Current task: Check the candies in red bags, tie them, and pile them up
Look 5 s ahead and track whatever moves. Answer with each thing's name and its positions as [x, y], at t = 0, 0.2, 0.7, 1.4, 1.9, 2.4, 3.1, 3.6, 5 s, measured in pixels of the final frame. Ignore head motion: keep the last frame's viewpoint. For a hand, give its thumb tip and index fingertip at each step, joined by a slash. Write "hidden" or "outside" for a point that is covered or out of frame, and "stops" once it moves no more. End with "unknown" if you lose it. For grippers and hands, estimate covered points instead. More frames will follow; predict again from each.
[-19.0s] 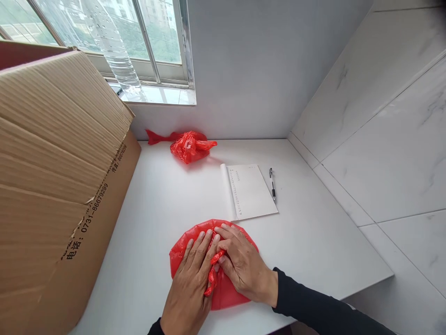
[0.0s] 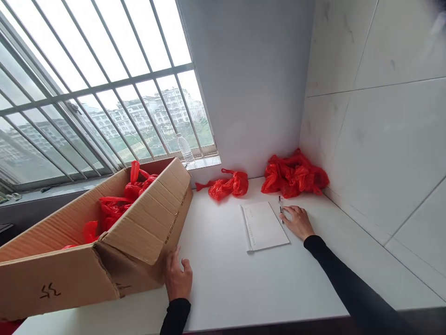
red plastic candy bag: [238, 183] [238, 183] [238, 183] [235, 182] [213, 186] stops
red plastic candy bag: [219, 190] [219, 190] [219, 190] [217, 190] [195, 192] stops
red plastic candy bag: hidden hidden hidden hidden hidden hidden [231, 216] [236, 211] [246, 218]
large cardboard box: [105, 237] [107, 236] [115, 231] [169, 193] stops
left hand: [188, 251]/[180, 244] [188, 239]/[180, 232] [187, 226]/[180, 220] [240, 186]/[236, 181] [222, 201]/[219, 199] [225, 213]/[223, 212] [227, 212]/[233, 211] [237, 214]/[237, 209] [237, 215]/[235, 210]
right hand: [281, 213]/[281, 209] [280, 215]/[281, 209] [280, 215]/[281, 209] [278, 213]/[279, 208] [288, 206]/[284, 200] [278, 182]/[282, 178] [245, 222]/[239, 215] [252, 215]/[249, 214] [255, 209]/[255, 208]

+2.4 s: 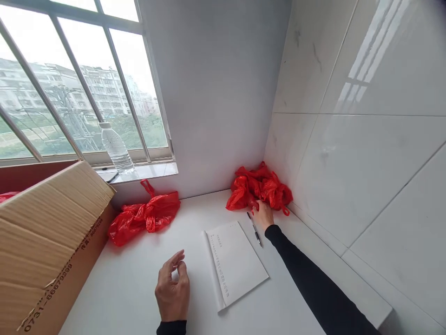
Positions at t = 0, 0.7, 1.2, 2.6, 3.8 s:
red plastic candy bag: hidden [195, 263] [204, 252] [219, 262] [215, 258]
left hand: [184, 256]/[180, 253] [189, 254]/[197, 250] [205, 258]/[204, 248] [206, 259]/[202, 250] [175, 261]/[168, 250]
right hand: [251, 200]/[254, 196] [220, 274]/[211, 261] [227, 254]/[224, 253] [232, 245]/[231, 243] [250, 229]/[252, 235]

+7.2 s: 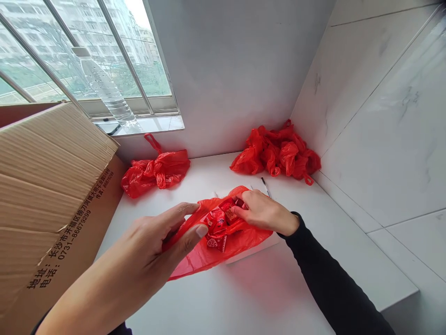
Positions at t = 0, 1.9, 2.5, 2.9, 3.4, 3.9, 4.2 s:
red wrapped candy: hidden hidden [218, 197] [212, 204] [215, 205] [213, 204] [212, 206]
right hand: [234, 208]/[232, 212] [215, 221]/[210, 218] [212, 217]/[219, 199] [217, 199]/[222, 205] [222, 191]/[222, 208] [221, 192]/[220, 206] [215, 207]/[216, 208]

